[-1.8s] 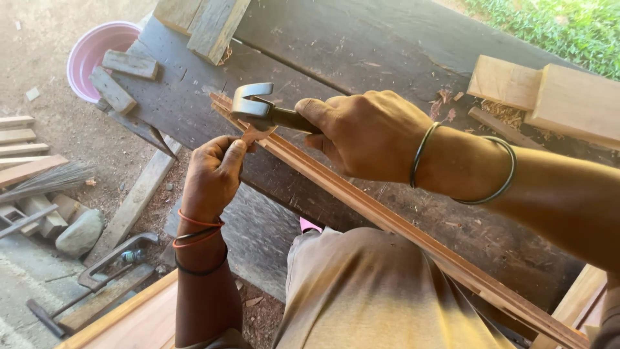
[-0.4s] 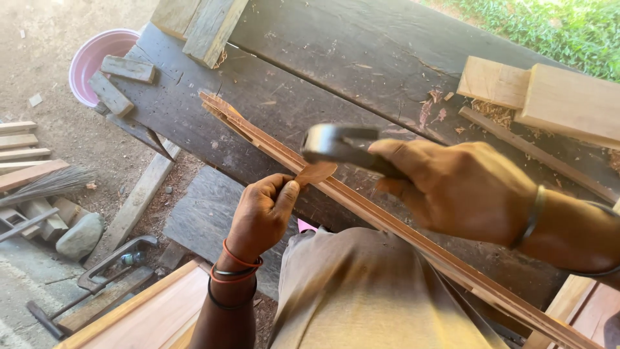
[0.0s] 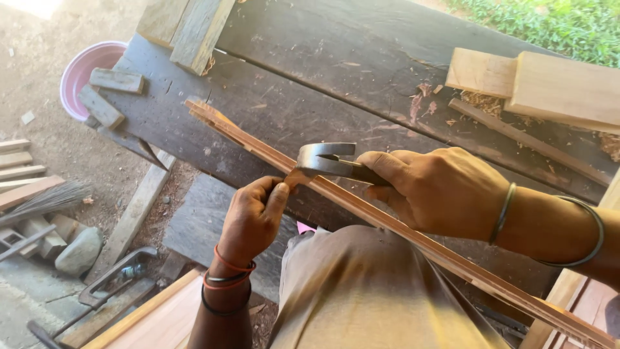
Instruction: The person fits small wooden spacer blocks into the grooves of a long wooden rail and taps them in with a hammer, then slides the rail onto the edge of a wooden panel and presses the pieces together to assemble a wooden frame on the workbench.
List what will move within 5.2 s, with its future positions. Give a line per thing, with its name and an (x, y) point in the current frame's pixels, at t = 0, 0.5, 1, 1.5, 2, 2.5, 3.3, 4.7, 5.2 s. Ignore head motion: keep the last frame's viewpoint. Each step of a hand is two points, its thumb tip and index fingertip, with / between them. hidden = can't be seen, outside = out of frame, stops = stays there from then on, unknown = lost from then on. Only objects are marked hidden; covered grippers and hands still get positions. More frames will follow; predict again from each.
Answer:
claw hammer: (339, 165) outside outside outside outside outside outside outside outside
small thin curved wooden piece: (295, 178) (500, 269) (577, 320) (576, 330) (566, 329) (565, 332) (555, 324) stops
left hand: (286, 184)/(292, 191) (450, 268)/(466, 258) (519, 311)/(545, 308) (523, 321)/(549, 320) (518, 319)/(541, 320) (512, 317)/(539, 320) (503, 313)/(531, 315) (508, 304)/(529, 306) (509, 308)/(531, 309)
right hand: (371, 195)/(361, 157) outside outside outside outside outside outside outside outside

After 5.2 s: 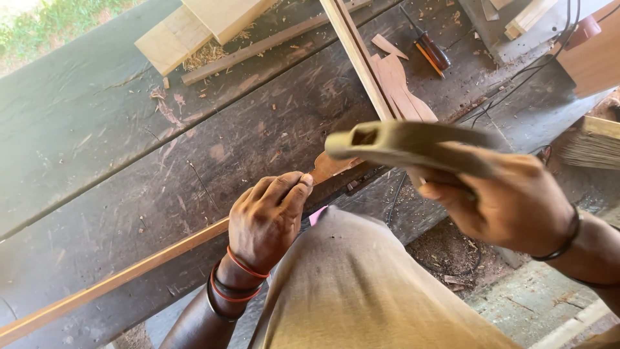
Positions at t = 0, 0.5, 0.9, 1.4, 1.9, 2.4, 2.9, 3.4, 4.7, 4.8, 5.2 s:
claw hammer: (417, 152) (399, 152) (321, 177) (204, 244) (156, 253) (148, 270) (171, 254) (40, 322) (32, 327) outside (6, 341)
small thin curved wooden piece: (328, 166) (303, 174) (210, 223) (133, 265) (123, 272) (122, 275) (86, 286) (34, 328) (32, 333) stops
left hand: (302, 193)/(308, 178) (275, 203)/(280, 191) (186, 249)/(187, 244) (106, 293)/(106, 286) (107, 294)/(105, 286) (108, 297)/(106, 288) (68, 317)/(69, 307) outside outside/(16, 348) stops
right hand: (426, 191)/(421, 153) (423, 190)/(410, 158) (346, 212)/(334, 171) (235, 284)/(229, 242) (189, 284)/(176, 250) (170, 304)/(156, 268) (198, 287)/(180, 249) outside/(76, 318) (75, 342)/(51, 308) outside/(11, 336) outside/(26, 325)

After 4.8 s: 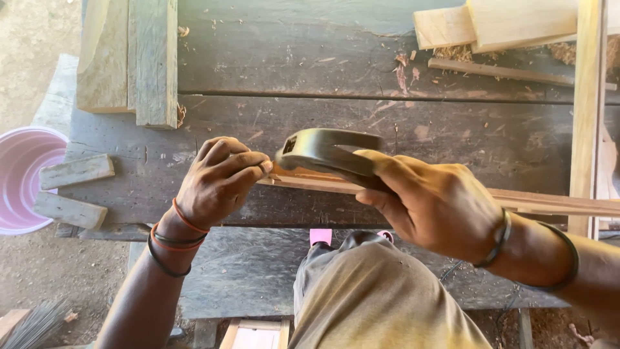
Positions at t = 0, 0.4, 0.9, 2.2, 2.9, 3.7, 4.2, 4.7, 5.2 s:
claw hammer: (335, 159) (333, 163) (334, 159) (398, 178) (579, 221) outside outside outside (590, 193)
small thin curved wooden piece: (281, 170) (281, 166) (278, 167) (305, 153) (514, 165) (528, 170) (531, 167) (531, 168) (522, 166)
left hand: (262, 173)/(266, 171) (263, 172)/(268, 171) (264, 170)/(267, 169) (280, 158)/(280, 165) (471, 166)/(485, 168) (492, 173)/(505, 168) stops
right hand: (362, 201)/(363, 164) (359, 202)/(360, 162) (363, 206)/(363, 165) (409, 228)/(411, 184) (559, 263)/(590, 240) outside outside outside (585, 236)/(617, 203)

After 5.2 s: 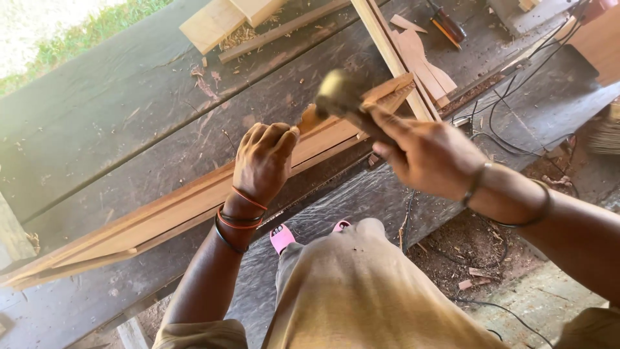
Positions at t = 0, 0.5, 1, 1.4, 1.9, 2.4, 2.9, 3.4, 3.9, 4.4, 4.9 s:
claw hammer: (354, 109) (351, 107) (348, 111) (349, 111) (346, 114) (355, 102) (355, 97) (360, 94) (353, 103) (354, 96) (360, 115)
right hand: (380, 143)/(376, 101) (377, 146)/(369, 105) (375, 148)/(366, 105) (376, 149)/(368, 106) (376, 148)/(365, 105) (381, 145)/(374, 98) (381, 142)/(375, 94) (380, 142)/(382, 94) (373, 147)/(371, 95) (373, 143)/(372, 94) (381, 153)/(376, 116)

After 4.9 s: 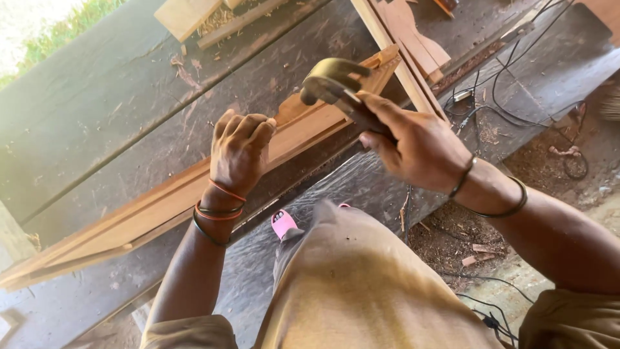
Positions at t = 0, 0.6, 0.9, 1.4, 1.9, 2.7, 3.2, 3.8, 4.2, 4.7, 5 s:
claw hammer: (344, 95) (319, 127) (220, 184) (111, 243) (106, 245) (98, 244) (91, 260) (99, 253) (108, 251) (117, 247) (88, 247)
small thin curved wooden piece: (290, 109) (218, 163) (161, 201) (112, 242) (109, 244) (112, 244) (108, 247) (111, 249) (109, 247) (111, 251) (118, 242)
left hand: (267, 132)/(272, 126) (196, 182)/(199, 184) (137, 219)/(139, 221) (95, 258)/(97, 257) (96, 260)/(96, 259) (94, 260)/(96, 259) (95, 261)/(97, 262) (99, 260)/(99, 261) stops
right hand: (367, 135)/(360, 96) (340, 172)/(335, 128) (253, 220)/(238, 177) (154, 273)/(131, 238) (146, 275)/(119, 240) (147, 283)/(120, 245) (134, 284)/(98, 253) (142, 277)/(112, 240) (149, 279)/(127, 247) (161, 277)/(135, 237) (131, 281)/(103, 258)

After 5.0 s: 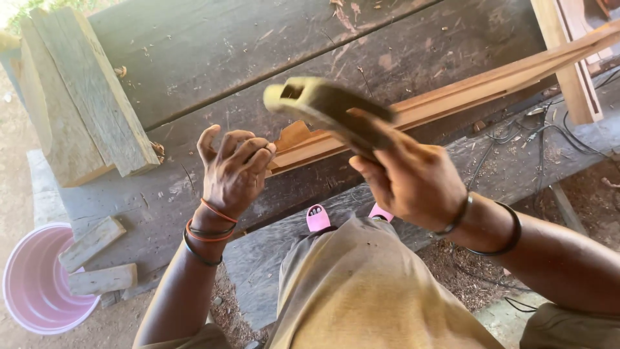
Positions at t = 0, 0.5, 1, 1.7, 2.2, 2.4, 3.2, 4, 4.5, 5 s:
claw hammer: (331, 114) (317, 133) (369, 130) (324, 132) (330, 132) (370, 99) (385, 109) (384, 110) (416, 94) (460, 102)
small thin curved wooden piece: (293, 135) (281, 140) (283, 139) (284, 148) (280, 142) (257, 120) (307, 131) (333, 121) (365, 110) (393, 99)
left hand: (267, 153)/(271, 151) (264, 154)/(269, 152) (259, 158)/(263, 156) (263, 162)/(266, 156) (268, 155)/(265, 154) (252, 143)/(245, 149) (283, 149)/(289, 144) (308, 135)/(316, 129) (339, 125)/(347, 119) (367, 117)/(376, 111)
right hand: (354, 161)/(355, 126) (349, 168)/(343, 124) (387, 175)/(391, 142) (354, 170)/(353, 131) (356, 169)/(354, 136) (379, 151)/(386, 112) (392, 159)/(397, 115) (403, 150)/(410, 113) (439, 141)/(441, 101) (472, 143)/(482, 113)

